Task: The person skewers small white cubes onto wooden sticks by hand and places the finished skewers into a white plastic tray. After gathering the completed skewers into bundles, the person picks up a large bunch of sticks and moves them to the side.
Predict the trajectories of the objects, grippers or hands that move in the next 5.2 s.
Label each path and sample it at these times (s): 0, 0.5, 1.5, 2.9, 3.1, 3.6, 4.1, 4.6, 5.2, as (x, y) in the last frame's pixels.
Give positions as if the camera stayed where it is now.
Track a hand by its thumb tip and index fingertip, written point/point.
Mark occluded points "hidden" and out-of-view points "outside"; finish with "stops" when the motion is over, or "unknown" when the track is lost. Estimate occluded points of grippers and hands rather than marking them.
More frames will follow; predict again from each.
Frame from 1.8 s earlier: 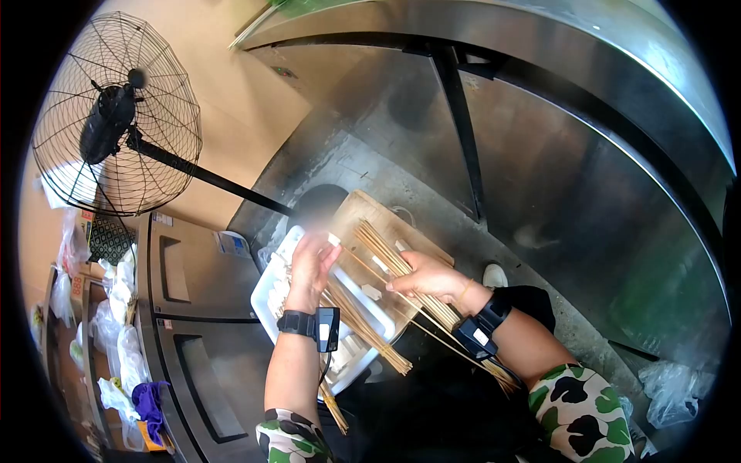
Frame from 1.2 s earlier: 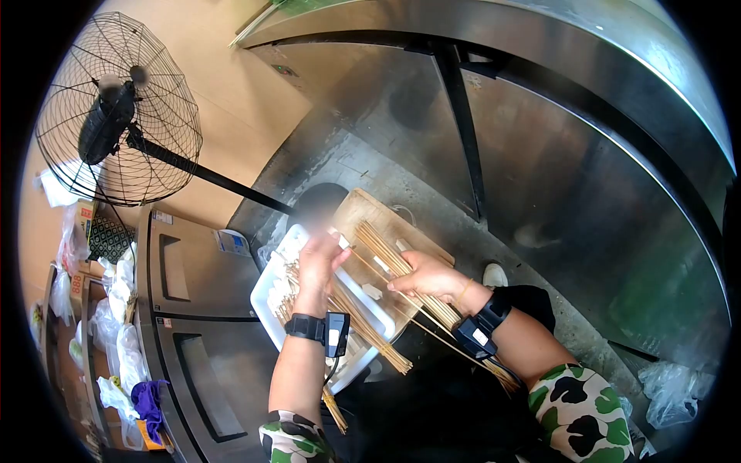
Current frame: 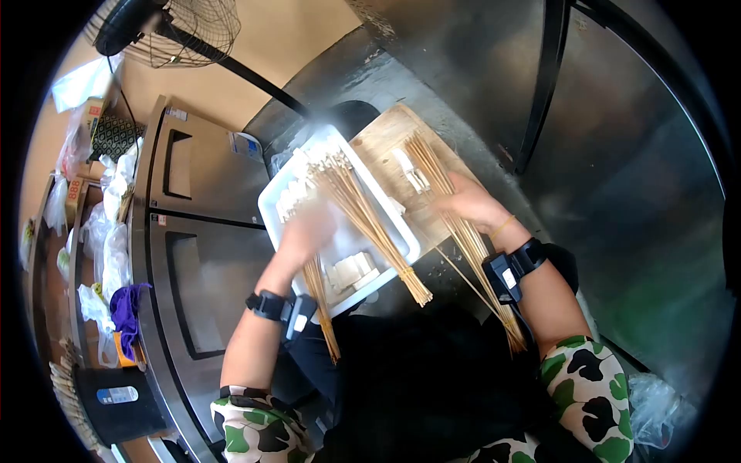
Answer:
small white cube: hidden hidden (378, 152) (383, 150) (385, 151) (400, 162) (404, 168) (407, 174) (407, 173)
left hand: (330, 226)/(332, 226) (367, 278)/(355, 275) (369, 141)/(372, 139) (373, 136)/(372, 130) (374, 138)/(373, 131) (396, 152)/(393, 146) (367, 163)/(357, 145) (341, 274)/(342, 254) (336, 284)/(334, 266)

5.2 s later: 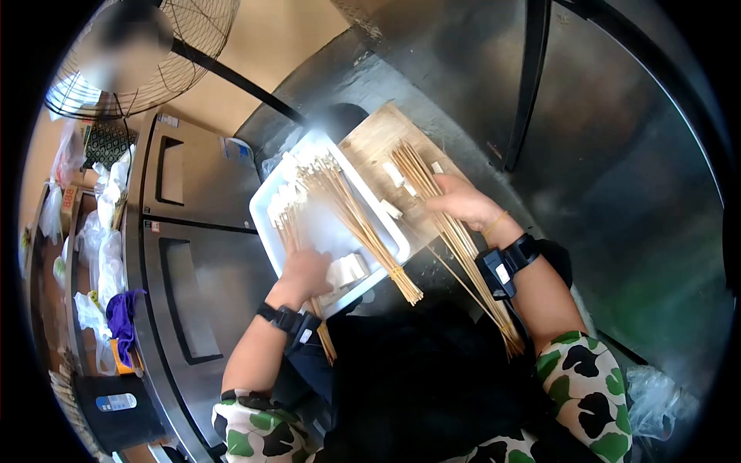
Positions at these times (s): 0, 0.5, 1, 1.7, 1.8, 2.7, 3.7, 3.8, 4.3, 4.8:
small white cube: hidden hidden (330, 186) (363, 156) (364, 156) (371, 155) (396, 167) (395, 168) (396, 173) (391, 175)
left hand: (326, 286)/(324, 269) (327, 275)/(321, 266) (337, 190)/(332, 177) (357, 154)/(355, 146) (358, 155)/(355, 147) (364, 149)/(363, 140) (313, 215)/(314, 217) (320, 251)/(317, 245) (335, 275)/(333, 266) (332, 278)/(331, 257)
right hand: (427, 205)/(420, 197) (429, 204)/(423, 191) (425, 206)/(423, 188) (423, 204)/(419, 185) stops

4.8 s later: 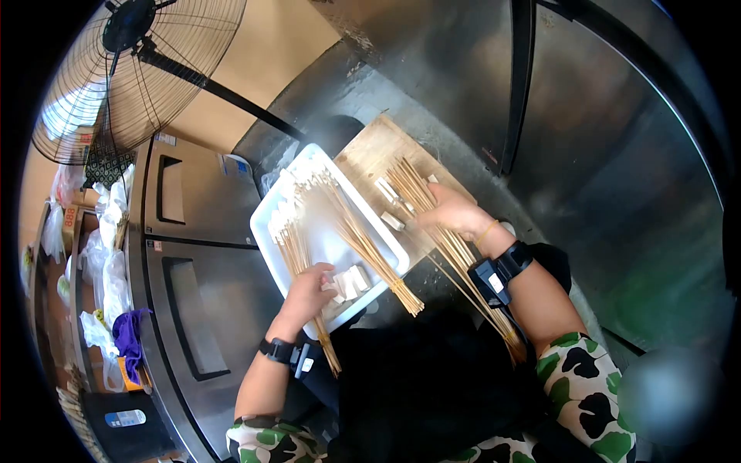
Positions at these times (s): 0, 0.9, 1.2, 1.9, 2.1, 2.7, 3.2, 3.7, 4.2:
small white cube: (329, 284) (355, 175) (359, 174) (368, 179) (376, 181) (381, 183) (389, 193) stops
small white cube: hidden hidden hidden hidden hidden hidden (343, 279) (345, 282) (321, 248)
left hand: (333, 292)/(331, 272) (344, 161)/(349, 159) (349, 160)/(351, 158) (362, 168)/(359, 163) (370, 171)/(368, 166) (379, 182)/(377, 174) (342, 278)/(338, 271) (349, 288)/(341, 280) (320, 245)/(318, 231)

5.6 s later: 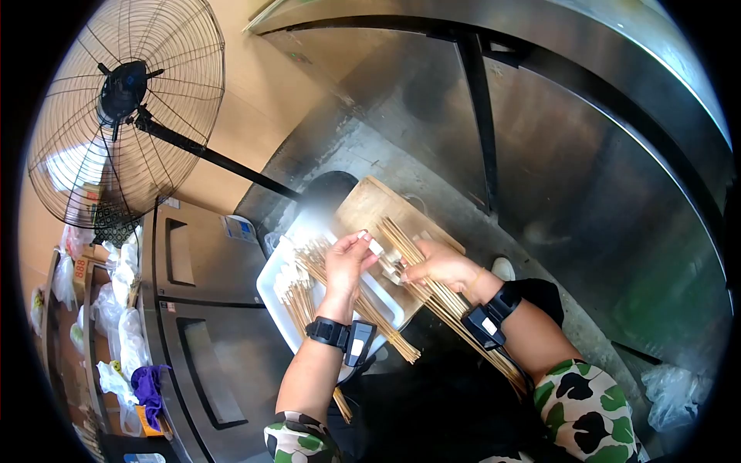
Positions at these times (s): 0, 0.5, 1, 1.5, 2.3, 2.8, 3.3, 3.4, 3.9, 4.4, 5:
small white cube: hidden hidden (356, 330) (340, 247) (355, 237) (376, 247) (392, 247) (392, 252) hidden hidden hidden
small white cube: hidden hidden hidden hidden hidden hidden hidden hidden hidden (323, 306) (351, 236)
left hand: (368, 235)/(369, 234) (316, 263)/(318, 255) (358, 337)/(348, 326) (328, 237)/(335, 233) (345, 228)/(346, 221) (371, 242)/(373, 236) (326, 284)/(327, 279) (331, 316)/(328, 312) (345, 348)/(340, 335) (317, 315)/(315, 308) (339, 232)/(342, 227)

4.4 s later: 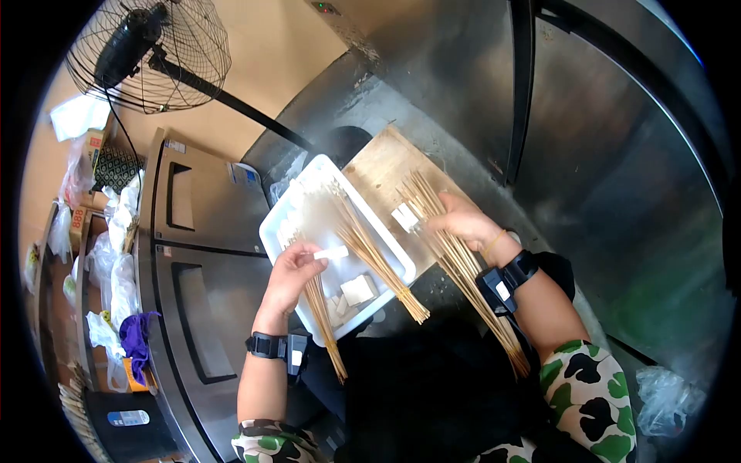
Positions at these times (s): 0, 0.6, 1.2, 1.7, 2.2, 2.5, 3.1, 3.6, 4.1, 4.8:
small white cube: (331, 252) (368, 183) (376, 183) (384, 186) (385, 190) (390, 194) (405, 192) (401, 202) (402, 203) hidden
left hand: (323, 262)/(322, 254) (355, 177)/(358, 172) (365, 171)/(365, 167) (375, 171)/(377, 167) (375, 174)/(379, 171) (383, 179)/(387, 179) (362, 195)/(363, 186) (348, 296)/(349, 281) (344, 307)/(351, 272) (328, 301)/(339, 274)

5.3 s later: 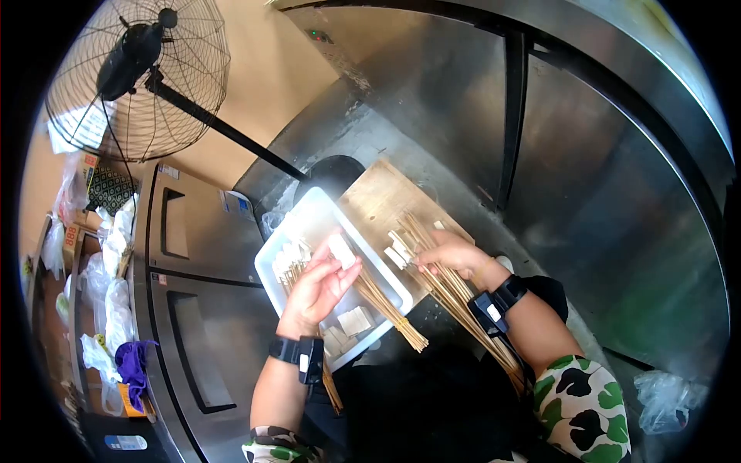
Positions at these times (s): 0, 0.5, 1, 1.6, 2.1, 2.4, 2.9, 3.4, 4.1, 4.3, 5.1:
small white cube: (342, 250) (369, 219) (373, 219) (384, 222) (392, 229) (397, 241) hidden hidden hidden hidden hidden
small white cube: hidden hidden hidden hidden hidden hidden (361, 313) (359, 314) (359, 232) (370, 219) (381, 215)
left hand: (338, 263)/(341, 233) (364, 216)/(364, 207) (369, 214)/(367, 207) (384, 223)/(380, 212) (392, 233)/(385, 217) (335, 277)/(336, 273) (366, 322)/(362, 305) (363, 319)/(359, 307) (345, 228)/(353, 221) (358, 213)/(363, 211) (372, 207)/(374, 200)

